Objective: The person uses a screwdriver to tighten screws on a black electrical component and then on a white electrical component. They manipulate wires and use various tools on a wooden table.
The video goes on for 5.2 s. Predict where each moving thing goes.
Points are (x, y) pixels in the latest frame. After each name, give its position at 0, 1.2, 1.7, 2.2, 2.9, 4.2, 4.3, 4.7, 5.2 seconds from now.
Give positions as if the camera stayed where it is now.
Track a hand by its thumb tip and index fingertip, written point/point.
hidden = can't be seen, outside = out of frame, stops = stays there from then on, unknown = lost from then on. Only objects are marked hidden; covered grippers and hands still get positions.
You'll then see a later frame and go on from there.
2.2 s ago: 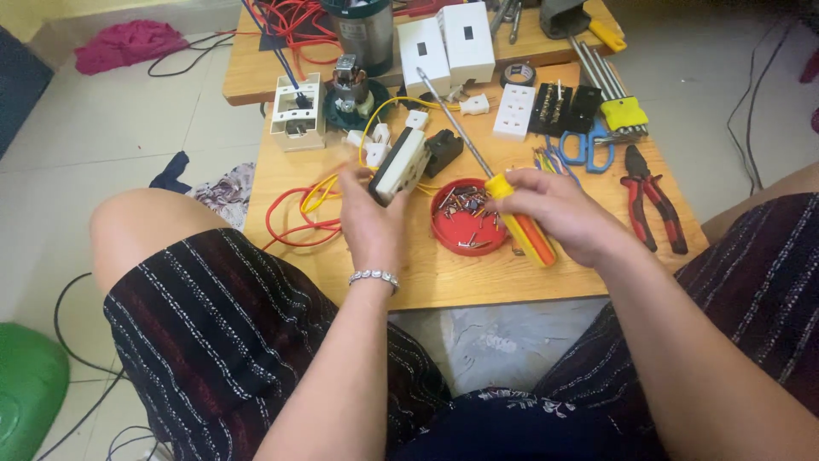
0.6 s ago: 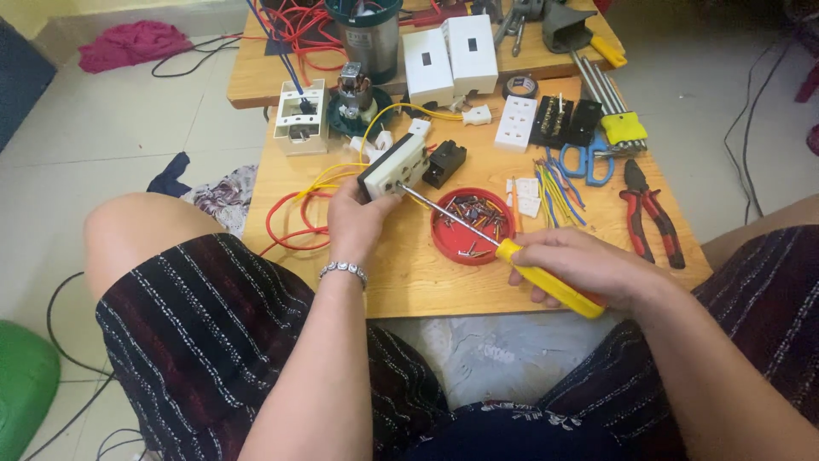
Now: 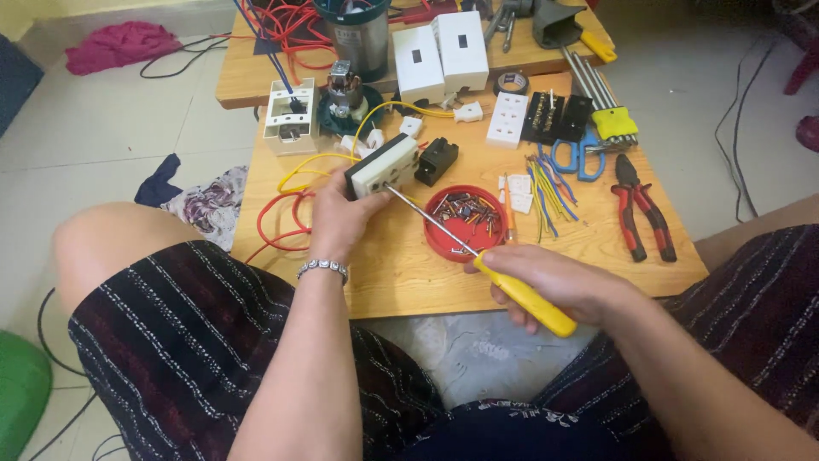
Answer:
long screwdriver with yellow and red handle: (479, 259) (481, 252) (483, 248) (484, 244) (493, 236) (491, 245) (490, 251) (497, 242) (506, 252)
right hand: (485, 253)/(477, 271) (490, 248)/(495, 270) (490, 254)/(494, 268) (481, 262)/(501, 253) (496, 259)/(502, 235) (487, 256)/(493, 250) (494, 250)/(488, 267) (490, 260)/(484, 237) (486, 273)/(486, 257)

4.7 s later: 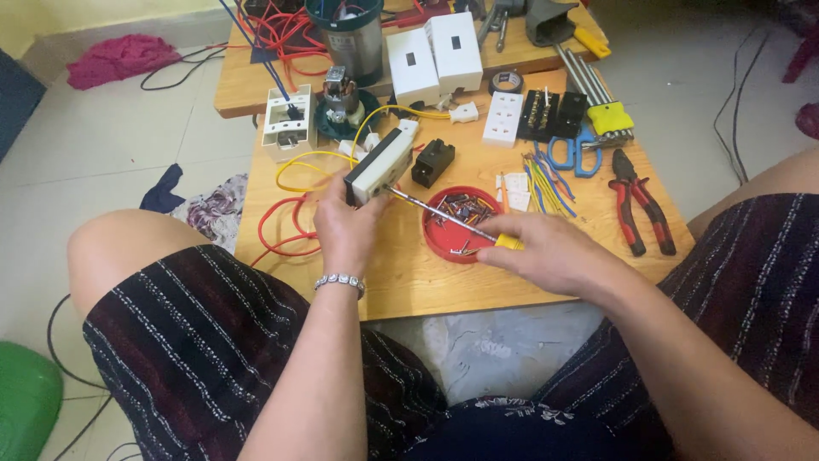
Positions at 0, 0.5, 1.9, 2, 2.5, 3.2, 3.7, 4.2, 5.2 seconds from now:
long screwdriver with yellow and red handle: (495, 239) (504, 249) (527, 266) (527, 269) (531, 287) (538, 295) (531, 299) (527, 294) (545, 224)
white and black socket box with yellow cord: (379, 166) (394, 171) (421, 179) (424, 181) (432, 183) (438, 184) (434, 180) (428, 179) (410, 177)
left hand: (389, 201)/(363, 175) (398, 203)/(376, 179) (424, 211)/(404, 183) (425, 216)/(404, 188) (431, 220)/(415, 192) (437, 218)/(419, 196) (435, 216)/(415, 185) (429, 216)/(409, 183) (424, 205)/(394, 180)
right hand: (489, 258)/(482, 235) (485, 271)/(485, 255) (491, 260)/(496, 260) (490, 236)/(486, 256) (472, 231)/(475, 258) (474, 236)/(469, 255) (468, 235)/(466, 247) (464, 231)/(461, 240) (460, 208)/(452, 210)

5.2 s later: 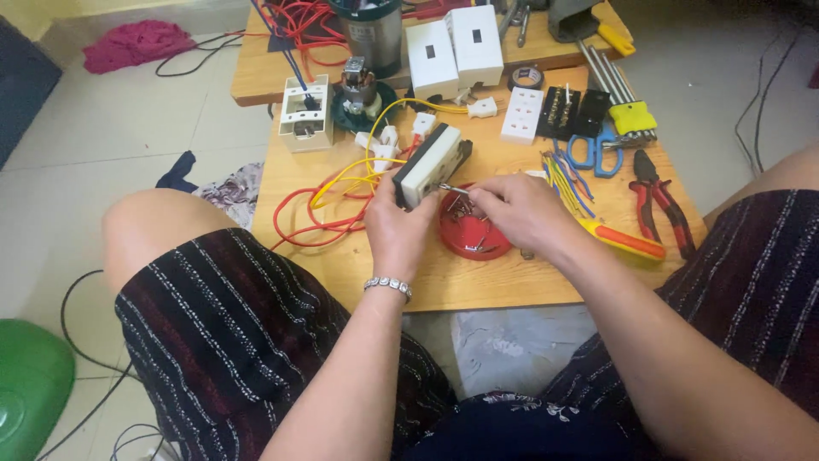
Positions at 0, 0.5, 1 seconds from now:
long screwdriver with yellow and red handle: (563, 219) (566, 231) (566, 202)
white and black socket box with yellow cord: (427, 166) (429, 172) (410, 171)
left hand: (440, 195)/(411, 168) (444, 194)/(408, 169) (418, 188)/(390, 178)
right hand: (478, 200)/(469, 201) (475, 214)/(470, 201) (521, 168)/(513, 153)

